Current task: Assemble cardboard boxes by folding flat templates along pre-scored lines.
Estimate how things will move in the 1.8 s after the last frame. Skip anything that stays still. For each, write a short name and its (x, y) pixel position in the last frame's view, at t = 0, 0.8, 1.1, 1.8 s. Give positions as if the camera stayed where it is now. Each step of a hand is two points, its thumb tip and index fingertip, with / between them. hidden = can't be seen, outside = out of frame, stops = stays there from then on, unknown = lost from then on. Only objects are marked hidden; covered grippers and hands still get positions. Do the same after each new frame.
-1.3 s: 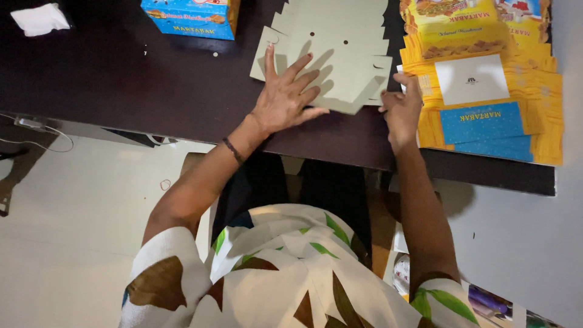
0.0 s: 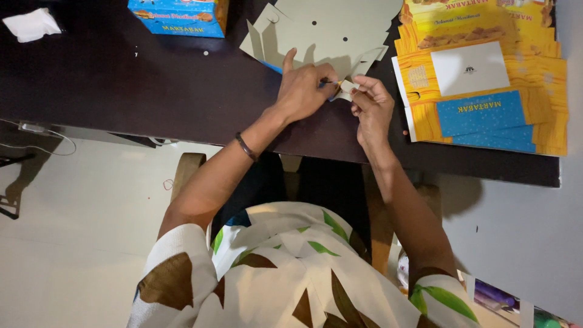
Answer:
left hand: (333, 84)/(335, 85) (333, 78)/(330, 91) (339, 79)/(339, 84) (339, 83)/(346, 81)

